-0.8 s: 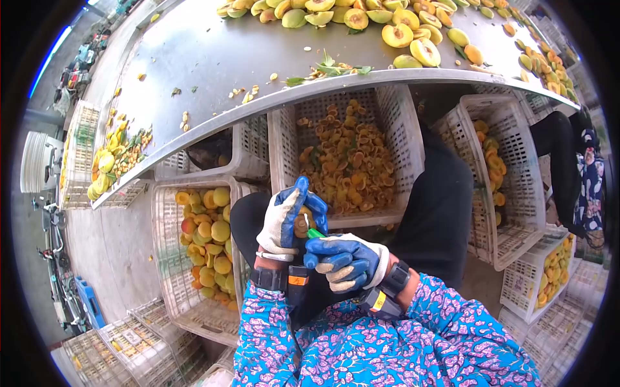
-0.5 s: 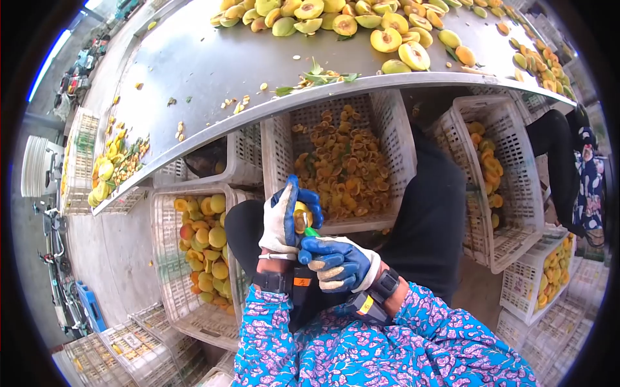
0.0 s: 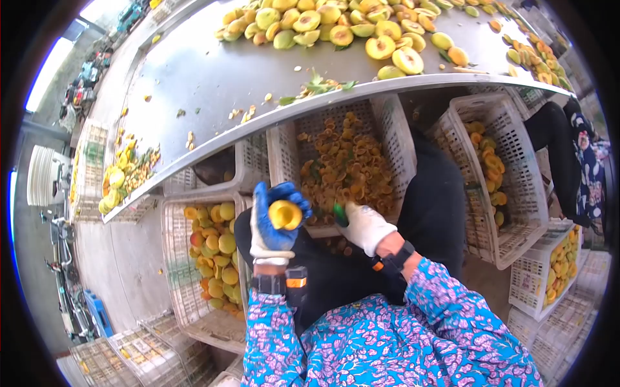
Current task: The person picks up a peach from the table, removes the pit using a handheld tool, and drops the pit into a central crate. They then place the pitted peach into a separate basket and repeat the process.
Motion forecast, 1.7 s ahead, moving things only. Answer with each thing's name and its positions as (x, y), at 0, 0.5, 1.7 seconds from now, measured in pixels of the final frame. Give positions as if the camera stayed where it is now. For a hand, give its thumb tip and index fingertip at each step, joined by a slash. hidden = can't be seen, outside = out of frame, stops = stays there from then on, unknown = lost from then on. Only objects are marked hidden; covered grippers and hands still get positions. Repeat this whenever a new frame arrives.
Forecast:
green-handled pitting tool: (340, 212) (357, 213) (359, 155)
yellow peach half: (380, 47) (380, 47) (331, 154)
left hand: (253, 190)/(282, 189) (213, 146)/(208, 137) (320, 141)/(318, 137)
right hand: (335, 218)/(343, 217) (357, 223)/(361, 229) (347, 173)/(348, 167)

